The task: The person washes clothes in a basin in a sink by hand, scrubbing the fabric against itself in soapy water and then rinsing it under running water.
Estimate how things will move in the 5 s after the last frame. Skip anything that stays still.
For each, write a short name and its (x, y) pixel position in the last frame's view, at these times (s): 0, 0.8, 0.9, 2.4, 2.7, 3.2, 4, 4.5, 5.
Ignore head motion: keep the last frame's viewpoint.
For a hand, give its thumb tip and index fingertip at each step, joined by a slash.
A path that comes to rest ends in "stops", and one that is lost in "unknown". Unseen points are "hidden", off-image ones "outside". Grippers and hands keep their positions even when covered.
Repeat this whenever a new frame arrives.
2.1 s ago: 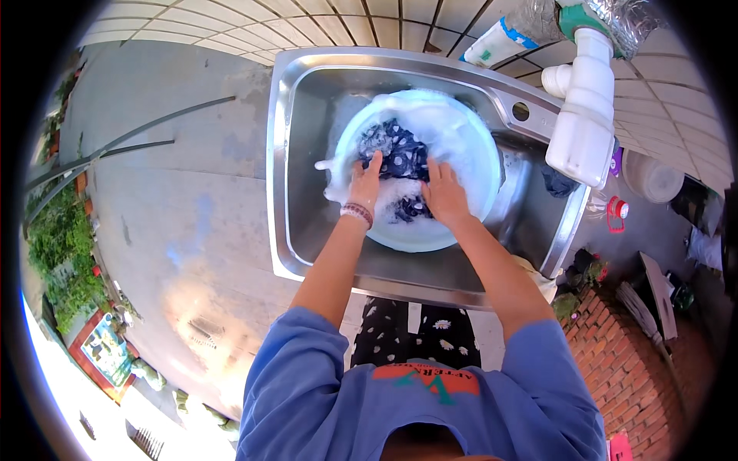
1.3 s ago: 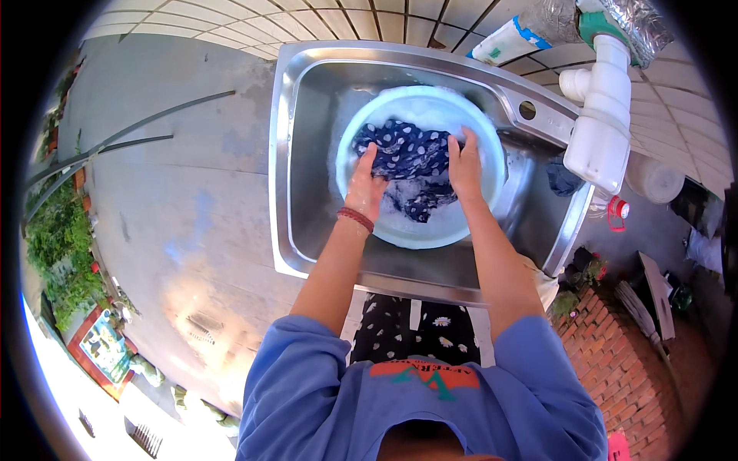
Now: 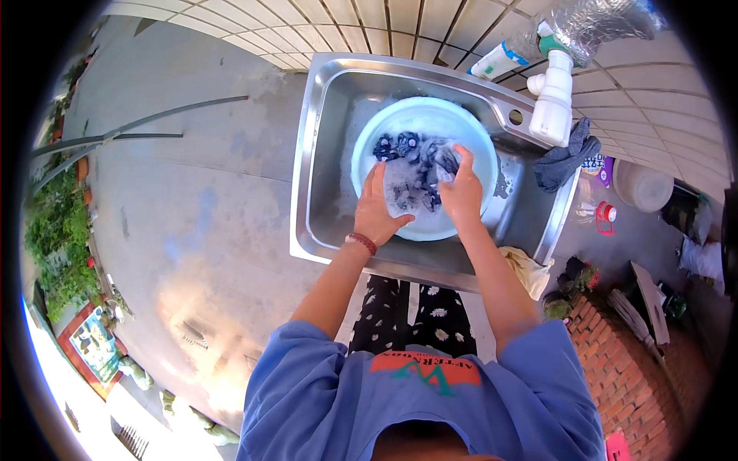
navy polka-dot garment: (416, 169) (439, 174) (436, 171) (443, 193) (419, 204) (404, 218) (506, 202) (551, 90) (537, 83)
small gray-blue cloth: (565, 160) (565, 160) (565, 160) (565, 160) (565, 160) (565, 160) (565, 160) (565, 160) (565, 138)
left hand: (405, 212)/(381, 165) (423, 161)/(407, 141) (441, 178)/(430, 155) (484, 175)/(475, 193) (467, 211)/(452, 206) (441, 157)/(442, 177) (443, 195)/(509, 153) (558, 100)/(577, 79) (418, 210)/(419, 204)
right hand: (450, 185)/(461, 158) (496, 196)/(490, 188) (483, 167)/(449, 164) (392, 282)/(397, 279) (394, 277)/(386, 270) (412, 230)/(422, 213) (607, 183)/(578, 187) (583, 159)/(599, 164) (555, 156)/(565, 142)

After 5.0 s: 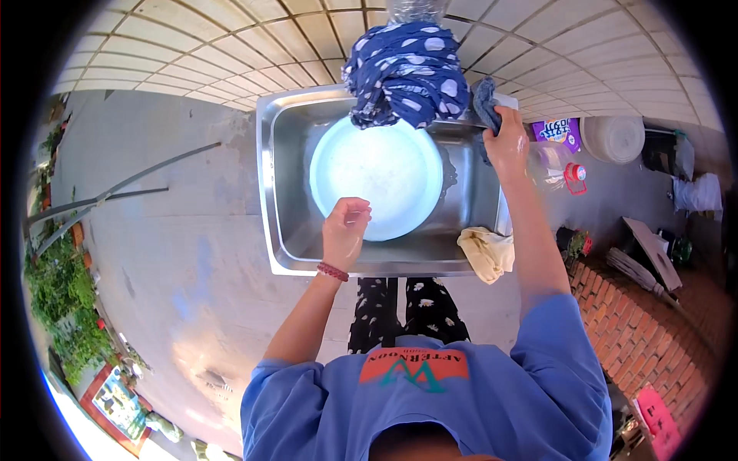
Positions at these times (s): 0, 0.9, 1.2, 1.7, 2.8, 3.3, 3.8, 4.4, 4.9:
small gray-blue cloth: (487, 111) (358, 181) (359, 178) (359, 166) (362, 166) (368, 164) (355, 182) (361, 169) (363, 183)
left hand: (366, 211)/(366, 206) (350, 181)/(345, 195) (350, 163)/(367, 171) (339, 174)/(340, 173) (348, 162)/(360, 165) (341, 169)/(345, 167) (348, 158)/(362, 164) (345, 171)/(340, 170) (349, 167)/(361, 165)
right hand: (488, 131)/(494, 115) (371, 201)/(380, 183) (349, 206)/(356, 202) (387, 178)/(385, 167) (359, 176)/(365, 172) (386, 158)/(391, 163) (343, 205)/(354, 203) (383, 174)/(386, 172) (364, 158)/(366, 171)

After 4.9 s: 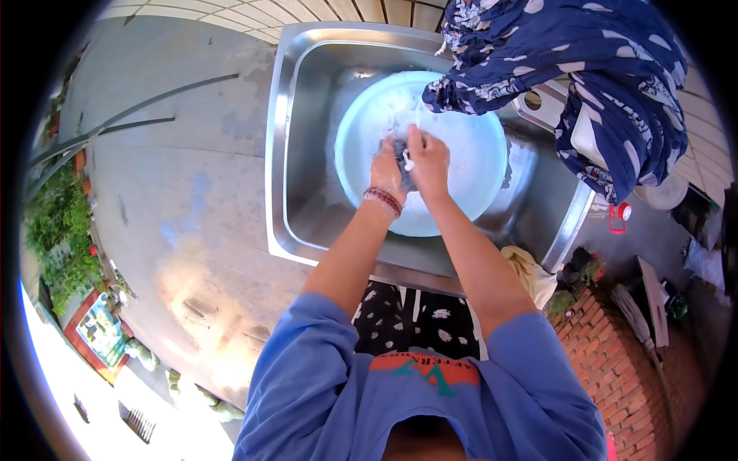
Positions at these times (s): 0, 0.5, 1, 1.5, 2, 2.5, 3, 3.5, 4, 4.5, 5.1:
small gray-blue cloth: (402, 159) (404, 136) (410, 156) (402, 147) (414, 139) (389, 156) (400, 131) (391, 154) (414, 135) (392, 151) (398, 139)
left hand: (389, 136)/(403, 136) (389, 134)/(381, 135) (384, 138)/(394, 135) (386, 122)/(397, 129) (381, 140)/(381, 133) (375, 122)/(400, 134) (377, 149)/(373, 146) (384, 124)/(409, 131) (380, 140)/(370, 137) (390, 132)/(400, 131) (378, 125)/(389, 129)
right hand: (412, 130)/(410, 146) (426, 141)/(435, 134) (432, 123)/(434, 128) (397, 169)/(405, 158) (448, 135)/(452, 134) (374, 192)/(389, 190) (434, 167)/(436, 159) (382, 178)/(391, 175) (430, 159)/(433, 145) (396, 142)/(405, 153) (403, 156)/(410, 146)

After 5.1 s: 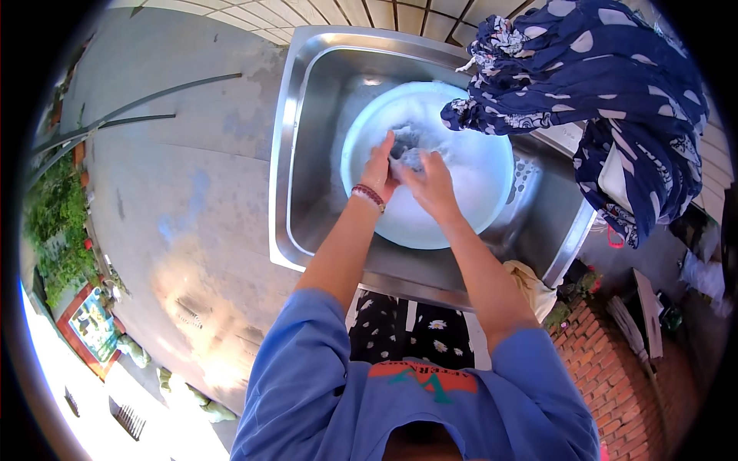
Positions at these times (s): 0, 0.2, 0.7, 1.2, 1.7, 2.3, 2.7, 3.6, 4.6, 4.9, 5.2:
small gray-blue cloth: (405, 150) (402, 156) (424, 143) (405, 182) (412, 151) (400, 157) (405, 153) (415, 142) (390, 143) (409, 157) (426, 173)
left hand: (386, 134)/(396, 138) (389, 129)/(407, 142) (430, 195)/(427, 187) (396, 125)/(420, 144) (374, 141)/(383, 149) (404, 141)/(420, 150) (382, 141)/(383, 147) (377, 134)/(388, 140) (389, 146)/(381, 146) (392, 128)/(402, 140) (412, 142)/(431, 162)
right hand: (410, 167)/(417, 157) (383, 185)/(392, 181) (420, 149)/(442, 128) (397, 202)/(406, 187) (440, 155)/(454, 149) (411, 160)/(418, 168) (429, 176)/(440, 159) (443, 158)/(448, 147) (435, 188)/(425, 178) (409, 181)/(412, 167) (387, 176)/(398, 183)

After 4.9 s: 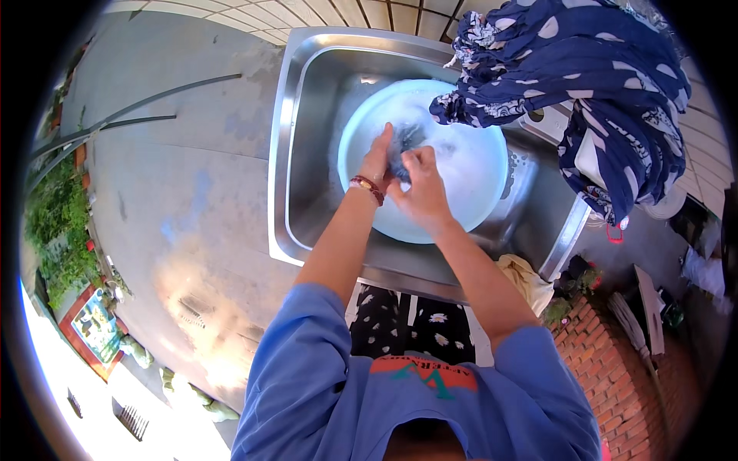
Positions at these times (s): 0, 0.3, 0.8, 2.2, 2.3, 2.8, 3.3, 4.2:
small gray-blue cloth: (404, 152) (419, 167) (357, 208) (313, 184) (348, 185) (526, 217) (526, 223) (558, 232)
left hand: (387, 124)/(398, 136) (405, 137)/(424, 157) (345, 167)/(326, 159) (329, 176)/(321, 166) (384, 183)/(380, 178) (572, 154)/(562, 170) (552, 137)/(559, 157) (555, 126)/(584, 143)
right hand: (404, 175)/(407, 162) (380, 169)/(391, 177) (494, 184)/(517, 176) (485, 187)/(504, 177) (484, 185)/(504, 174) (490, 189)/(500, 177) (510, 193)/(509, 189) (523, 179)/(516, 161)

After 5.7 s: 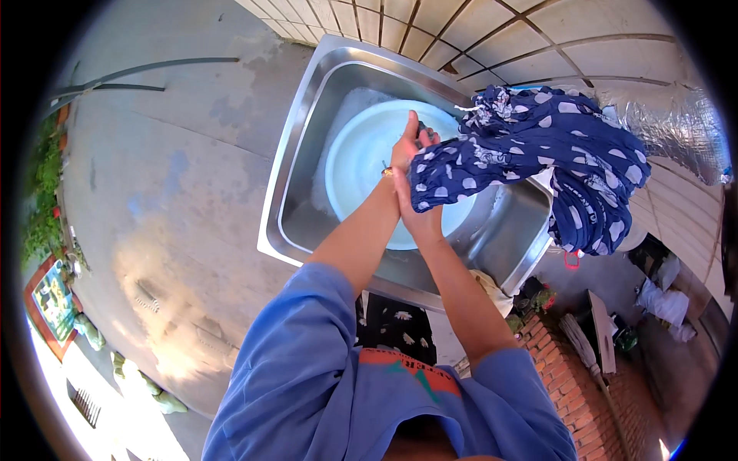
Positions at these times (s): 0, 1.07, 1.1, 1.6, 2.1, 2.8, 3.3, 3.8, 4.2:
small gray-blue cloth: (423, 135) (441, 139) (441, 139) (461, 155) (447, 152) (428, 148) (344, 170) (317, 190) (343, 229)
light blue plastic basin: (400, 174) (400, 174) (400, 174) (400, 174) (400, 174) (400, 174) (414, 181) (397, 164) (407, 209)
left hand: (413, 121)/(436, 132) (424, 116)/(431, 121) (425, 115)/(432, 118) (446, 123)/(454, 112) (444, 131)/(460, 132) (417, 112)/(429, 120) (324, 137)/(331, 141) (306, 148)/(311, 145) (365, 150)/(390, 166)
right hand: (408, 155)/(422, 131) (478, 137)/(474, 128) (477, 140)/(474, 131) (481, 147)/(486, 131) (447, 153)/(454, 138) (468, 192)/(486, 186) (460, 225)/(463, 211) (440, 212)/(441, 200) (428, 234)/(420, 227)

